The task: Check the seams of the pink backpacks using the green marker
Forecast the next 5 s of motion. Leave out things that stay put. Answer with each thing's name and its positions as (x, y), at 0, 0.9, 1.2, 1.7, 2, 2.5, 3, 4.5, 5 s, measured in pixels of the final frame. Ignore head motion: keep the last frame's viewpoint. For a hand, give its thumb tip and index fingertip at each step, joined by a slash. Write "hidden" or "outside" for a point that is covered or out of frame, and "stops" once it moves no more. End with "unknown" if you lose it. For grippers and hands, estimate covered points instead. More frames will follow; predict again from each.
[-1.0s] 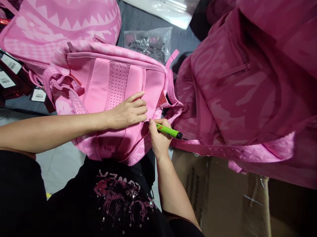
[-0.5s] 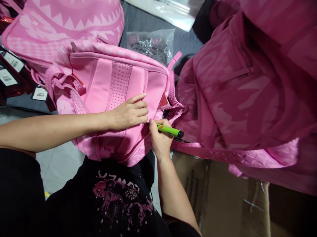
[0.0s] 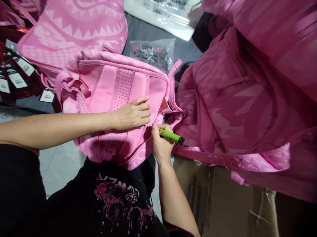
green marker: (170, 136) (122, 140) (116, 139) (121, 131) (126, 127) (129, 120) (114, 112) (112, 121) (116, 122)
pink backpack with mesh back: (120, 107) (106, 153) (105, 146) (111, 140) (108, 137) (107, 136) (105, 132) (104, 131) (105, 134)
left hand: (148, 118)/(143, 119) (92, 121)/(94, 120) (101, 110)/(104, 87) (104, 114)/(111, 80) (103, 103)/(113, 82) (107, 103)/(114, 83) (106, 103)/(115, 84) (109, 106)/(115, 81) (101, 114)/(104, 78)
right hand: (153, 123)/(154, 130) (108, 127)/(107, 117) (103, 129)/(98, 120) (106, 125)/(111, 114) (111, 121)/(119, 115) (109, 117)/(120, 114) (103, 115)/(110, 111) (105, 120)/(105, 117) (108, 122)/(107, 117)

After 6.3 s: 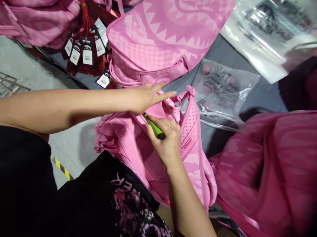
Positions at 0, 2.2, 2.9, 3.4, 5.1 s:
green marker: (155, 127) (258, 134) (152, 122) (144, 111) hidden
pink backpack with mesh back: (156, 148) (155, 152) (146, 150) (145, 150) hidden
left hand: (141, 108)/(175, 93) (143, 108)/(175, 93) (140, 104)/(153, 84) (142, 98)/(149, 82) unknown
right hand: (148, 126)/(148, 118) (237, 128)/(235, 125) (154, 122)/(147, 122) (140, 112)/(137, 109) unknown

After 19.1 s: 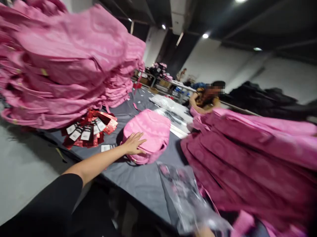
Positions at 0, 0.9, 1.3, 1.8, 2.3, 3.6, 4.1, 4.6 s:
green marker: hidden hidden (196, 197) (149, 176) (154, 201) (157, 201) (152, 181) (148, 175)
pink shark-print backpack: (147, 135) (129, 156) (122, 165) (126, 169) (124, 170) (124, 166) (124, 172) (123, 173)
clear plastic bag of small parts: hidden (188, 179) (184, 173) (183, 171) stops

